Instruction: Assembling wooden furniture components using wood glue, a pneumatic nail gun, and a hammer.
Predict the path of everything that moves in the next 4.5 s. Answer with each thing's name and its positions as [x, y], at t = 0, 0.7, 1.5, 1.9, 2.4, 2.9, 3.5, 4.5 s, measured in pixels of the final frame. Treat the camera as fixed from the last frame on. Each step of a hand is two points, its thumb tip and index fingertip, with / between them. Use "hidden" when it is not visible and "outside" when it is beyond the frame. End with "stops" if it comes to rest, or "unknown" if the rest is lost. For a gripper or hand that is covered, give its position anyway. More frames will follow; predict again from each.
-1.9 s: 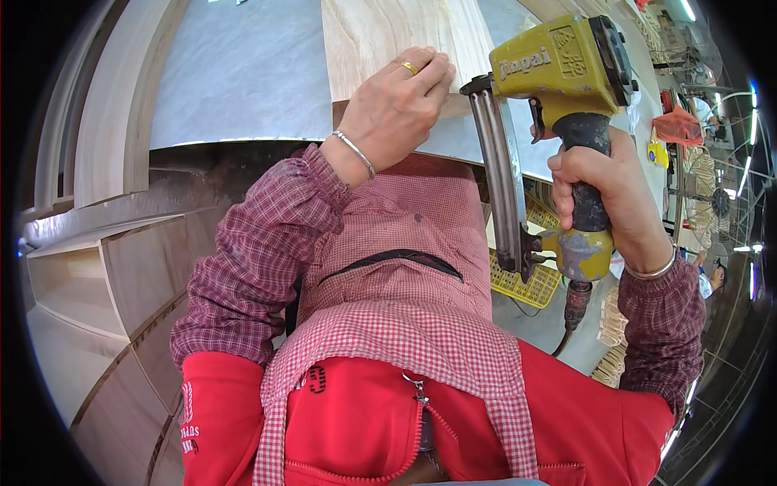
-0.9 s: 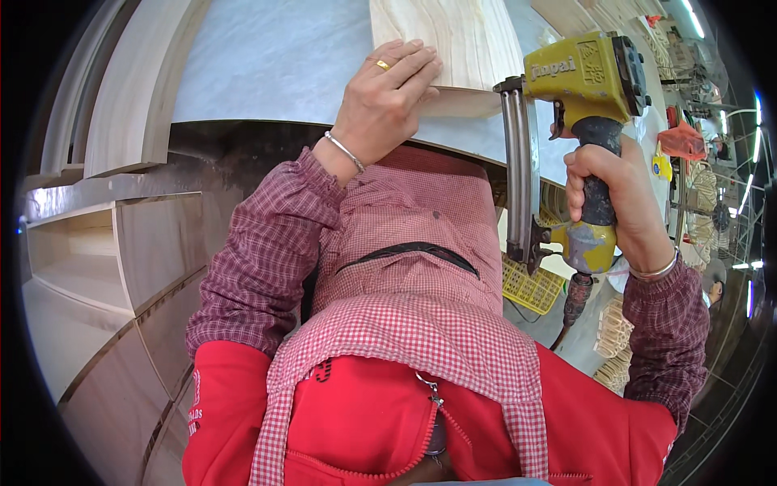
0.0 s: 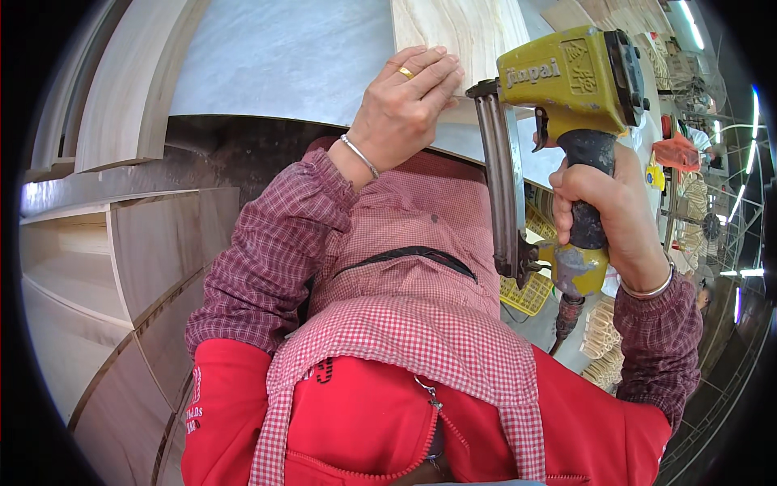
yellow pneumatic nail gun: [571, 131] [574, 134] [585, 144] [583, 146] [584, 145] [580, 139] [569, 131] [600, 178]
long wooden panel with end piece: [459, 34] [460, 35] [469, 41] [469, 43] [467, 38] [469, 29] [478, 21] [404, 9]
left hand: [452, 91]/[462, 74] [449, 92]/[457, 77] [429, 93]/[421, 92] [431, 93]/[423, 93] [416, 66]/[414, 84] [441, 49]/[431, 67] [454, 56]/[443, 71] [330, 50]/[342, 41]
right hand: [566, 177]/[559, 180] [563, 180]/[561, 180] [581, 186]/[580, 191] [580, 190]/[575, 184] [581, 189]/[579, 189] [577, 188]/[574, 196] [567, 187]/[561, 193] [589, 200]/[592, 191]

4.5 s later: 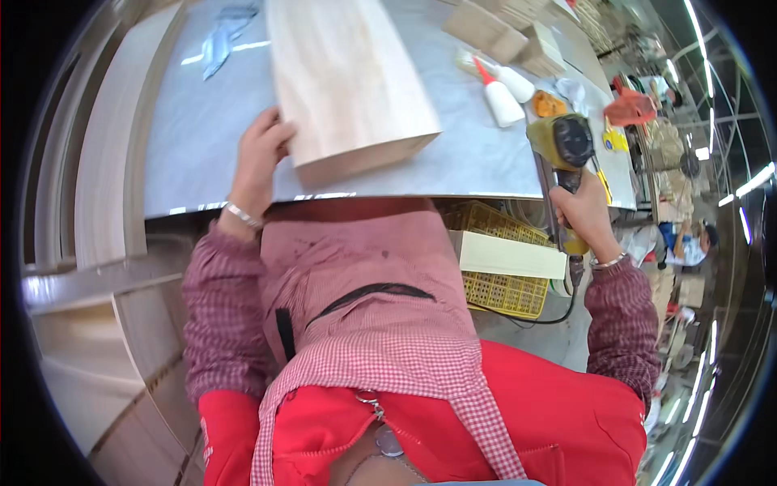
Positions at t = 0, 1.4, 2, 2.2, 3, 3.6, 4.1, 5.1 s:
yellow pneumatic nail gun: [566, 168] [548, 158] stops
long wooden panel with end piece: [346, 67] [441, 120] [398, 79] [355, 66] [352, 47] [352, 47] [352, 47] [336, 72]
short wooden end board: [483, 32] [483, 32] [483, 32] [483, 32] [483, 32] [481, 41] [483, 39] [475, 192]
left hand: [290, 123]/[298, 111] [308, 55]/[290, 64] [367, 30]/[368, 7] [323, 88]/[318, 68] [439, 51]/[426, 35] [455, 37]/[441, 27] [438, 20]/[436, 19] [290, 107]/[286, 108]
right hand: [562, 193]/[562, 182] [602, 132]/[623, 92] [476, 128]/[478, 142] [422, 110]/[424, 126] [503, 68]/[504, 66] [501, 61]/[507, 66] [523, 60]/[521, 63] [519, 200]/[515, 203]

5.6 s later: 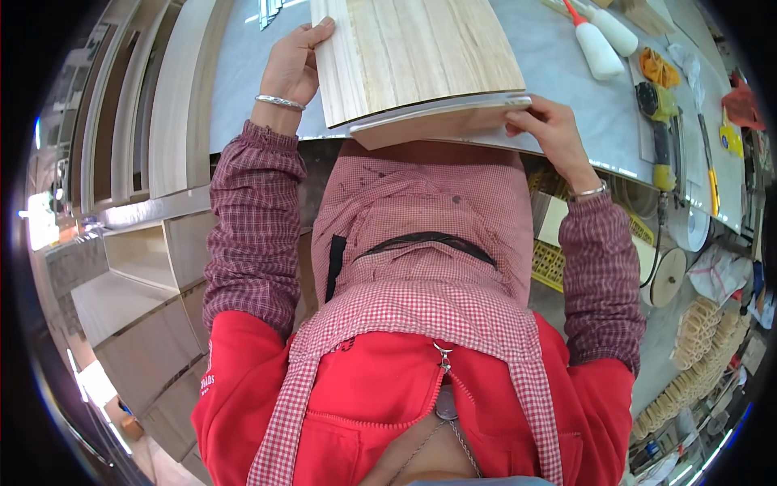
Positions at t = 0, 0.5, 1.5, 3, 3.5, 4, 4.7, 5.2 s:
long wooden panel with end piece: [410, 34] [402, 39] [406, 42] [437, 39] [435, 41] [433, 37] [432, 29] [432, 21]
short wooden end board: [439, 123] [424, 117] [429, 120] [457, 116] [455, 117] [470, 115] stops
left hand: [328, 23]/[331, 28] [323, 26]/[327, 29] [330, 30]/[330, 32] [366, 123]/[358, 105] [365, 126]/[356, 105] [444, 105]/[455, 71] [435, 106]/[449, 75] [430, 103]/[443, 72]
right hand: [511, 115]/[509, 117] [494, 105]/[490, 105] [501, 111]/[495, 90] [533, 105]/[534, 95] [529, 102]/[530, 90] [525, 99]/[519, 83] [522, 95]/[517, 79] [518, 94]/[512, 78]

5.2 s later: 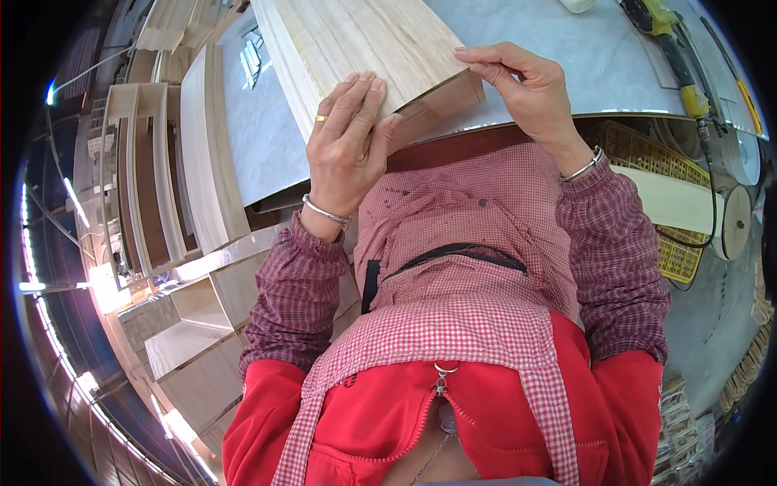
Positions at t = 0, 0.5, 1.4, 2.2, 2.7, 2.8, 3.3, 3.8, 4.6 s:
yellow pneumatic nail gun: [664, 39] [664, 39] [663, 36] [640, 54] [597, 50] [588, 49] [572, 44] [569, 41] [492, 49]
long wooden panel with end piece: [352, 39] [349, 25] [351, 45] [348, 54] [350, 57] [355, 58] [356, 59] [356, 62] [350, 56]
left hand: [392, 115]/[386, 82] [387, 118]/[386, 85] [388, 117]/[381, 85] [403, 107]/[389, 79] [404, 103]/[392, 76] [406, 103]/[396, 76] [409, 106]/[397, 78] [408, 106]/[398, 77] [408, 97]/[399, 72]
right hand: [475, 69]/[458, 56] [492, 84]/[482, 64] [679, 78]/[688, 51] [648, 109]/[651, 101] [593, 121]/[606, 117] [593, 124]/[605, 118] [579, 125]/[575, 103] [577, 123]/[574, 101] [497, 144]/[509, 115]

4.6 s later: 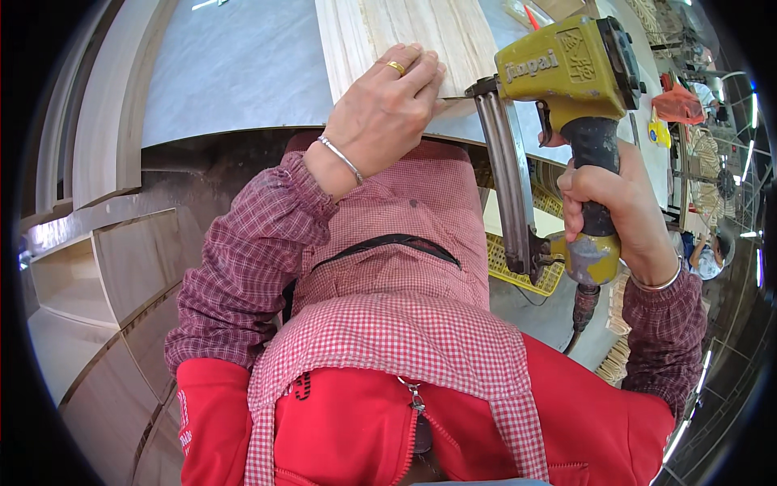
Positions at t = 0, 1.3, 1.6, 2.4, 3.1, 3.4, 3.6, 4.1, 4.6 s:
yellow pneumatic nail gun: [575, 119] [587, 126] [587, 128] [592, 132] [579, 119] [571, 118] [586, 127] [593, 125] [615, 140]
long wooden panel with end piece: [403, 27] [417, 41] [418, 40] [427, 43] [432, 35] [429, 32] [430, 24] [426, 24] [434, 33]
left hand: [429, 93]/[440, 69] [405, 94]/[417, 74] [407, 98]/[420, 69] [396, 104]/[416, 75] [412, 96]/[431, 75] [415, 98]/[434, 73] [408, 92]/[405, 57] [407, 106]/[394, 63] [396, 104]/[389, 63]
right hand: [573, 179]/[557, 159] [577, 188]/[570, 172] [576, 190]/[572, 172] [580, 191]/[572, 171] [570, 183]/[557, 162] [570, 188]/[555, 163] [573, 190]/[556, 163] [579, 193]/[562, 156] [601, 191]/[590, 165]

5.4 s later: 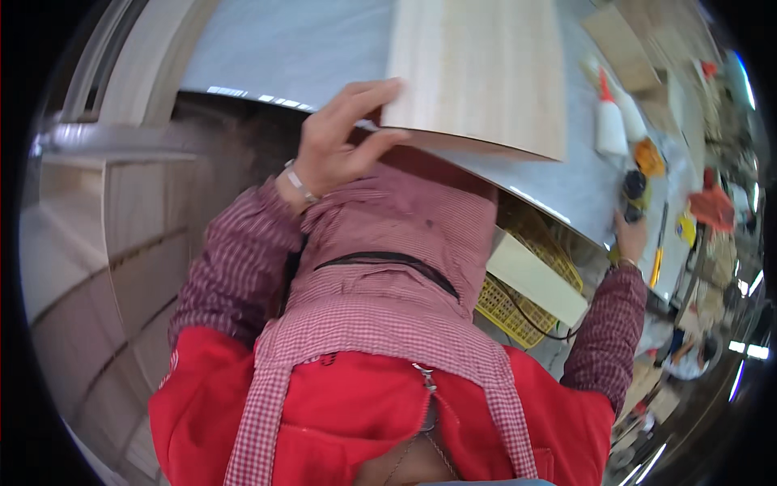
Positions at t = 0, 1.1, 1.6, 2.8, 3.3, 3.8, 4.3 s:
yellow pneumatic nail gun: [634, 202] [598, 223] [598, 223] [598, 223] [598, 223] [598, 223] [620, 198]
long wooden panel with end piece: [478, 58] [432, 14] [448, 16] [479, 57] [488, 56] [488, 78] [483, 79]
short wooden end board: [467, 145] hidden hidden [462, 141] [446, 138] [477, 144] [475, 147]
left hand: [403, 133]/[400, 88] [427, 140]/[432, 103] [427, 145]/[427, 111] [424, 134]/[424, 126] [419, 90]/[424, 97] [426, 88]/[425, 91] [409, 85]/[409, 88]
right hand: [618, 213]/[631, 218] [379, 50]/[417, 62] [395, 57]/[425, 68] [392, 53]/[418, 66] [413, 38]/[424, 45] [624, 158]/[633, 145] [610, 216]/[625, 208]

